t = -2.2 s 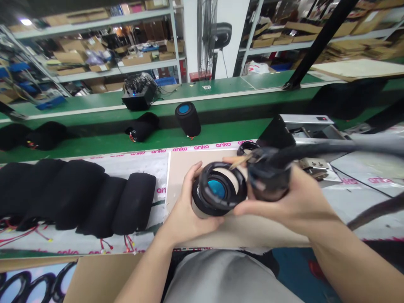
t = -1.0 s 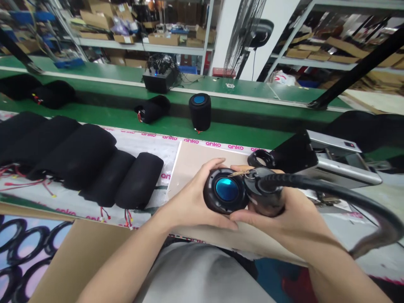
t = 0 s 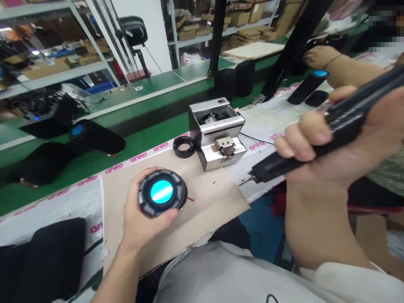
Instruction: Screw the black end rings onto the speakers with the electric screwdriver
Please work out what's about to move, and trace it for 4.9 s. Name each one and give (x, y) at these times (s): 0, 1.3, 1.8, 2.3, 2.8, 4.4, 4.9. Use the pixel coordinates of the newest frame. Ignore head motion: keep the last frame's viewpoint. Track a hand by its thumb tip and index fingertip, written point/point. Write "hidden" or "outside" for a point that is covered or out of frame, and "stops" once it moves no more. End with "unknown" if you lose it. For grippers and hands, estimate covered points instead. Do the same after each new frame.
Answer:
black electric screwdriver: (335, 126) hidden hidden (295, 51) (292, 65) hidden hidden
black cylindrical speaker: (162, 194) (196, 182) (198, 180) (190, 181) (188, 180) (198, 166) (192, 170)
black plastic end ring: (162, 193) (196, 176) (195, 176) (195, 175) (194, 174) (192, 172) (186, 177)
left hand: (180, 208)/(155, 172) (216, 194)/(191, 156) (215, 193)/(190, 155) (216, 194)/(189, 156) (214, 198)/(188, 155) (216, 190)/(192, 154) (217, 195)/(195, 156)

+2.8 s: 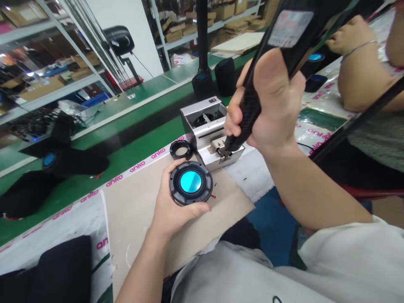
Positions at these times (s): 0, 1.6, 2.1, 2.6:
black cylindrical speaker: (191, 183) (199, 169) (193, 173) (197, 172)
black plastic end ring: (191, 182) (189, 180) (183, 186) (192, 181)
left hand: (213, 206)/(183, 163) (214, 196)/(188, 161) (216, 202)/(190, 162) (212, 198)/(185, 161)

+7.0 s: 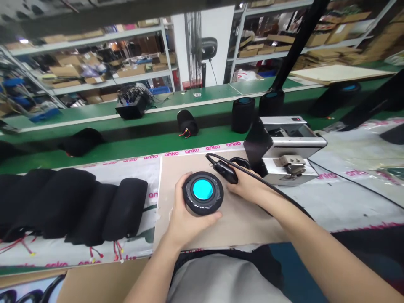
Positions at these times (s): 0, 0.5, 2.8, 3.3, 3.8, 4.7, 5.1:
black electric screwdriver: (232, 177) (255, 163) hidden hidden (281, 176) (238, 166) (252, 163)
black plastic end ring: (239, 164) (235, 160) (211, 190) (211, 191) (210, 188) (211, 184) (217, 176)
left hand: (219, 210)/(190, 175) (216, 207)/(193, 167) (232, 219)/(195, 163) (231, 219)/(196, 164) (227, 215)/(190, 162) (223, 217)/(190, 161) (220, 216)/(201, 167)
right hand: (227, 182)/(227, 171) (236, 173)/(241, 156) unknown

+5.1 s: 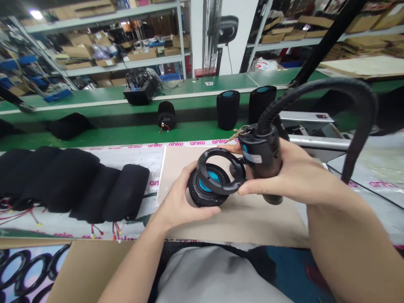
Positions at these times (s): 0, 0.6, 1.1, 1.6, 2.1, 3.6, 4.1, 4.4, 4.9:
black electric screwdriver: (263, 160) (241, 170) (238, 169) (241, 174) hidden hidden hidden hidden outside
black cylindrical speaker: (209, 185) (209, 186) (209, 185) (209, 187) (237, 191) (277, 189) stops
black plastic end ring: (221, 171) (211, 183) (210, 184) (209, 185) (237, 190) (277, 187) stops
left hand: (220, 212)/(205, 160) (222, 218)/(197, 156) (231, 217)/(198, 156) (229, 208)/(205, 164) (254, 210)/(228, 165) (295, 213)/(272, 163) (294, 215)/(273, 164) (295, 215)/(270, 164) (294, 215)/(269, 165)
right hand: (233, 189)/(228, 142) (224, 202)/(212, 161) (221, 201)/(211, 158) (220, 201)/(221, 162) unknown

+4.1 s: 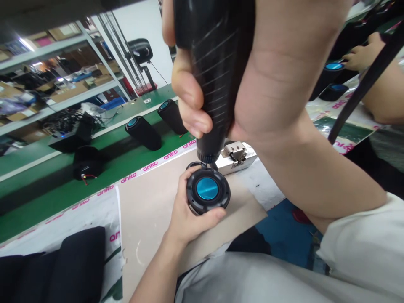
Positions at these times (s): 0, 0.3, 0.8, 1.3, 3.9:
black electric screwdriver: (213, 72) (216, 71) (192, 87) (265, 68) hidden
left hand: (226, 210)/(200, 168) (226, 210)/(199, 169) (225, 210)/(197, 170) (225, 209)/(199, 170) (220, 201)/(193, 172)

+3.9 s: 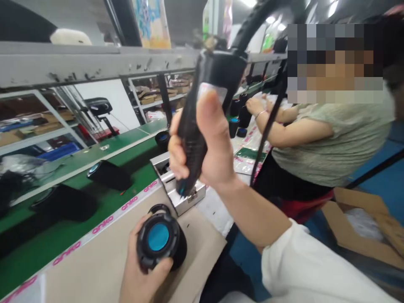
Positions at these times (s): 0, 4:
black electric screwdriver: (202, 118) (153, 162)
black cylindrical speaker: (162, 242) (145, 153)
left hand: (169, 245)/(148, 219) (77, 268)/(30, 263)
right hand: (187, 103)/(169, 142) (109, 119)/(136, 144)

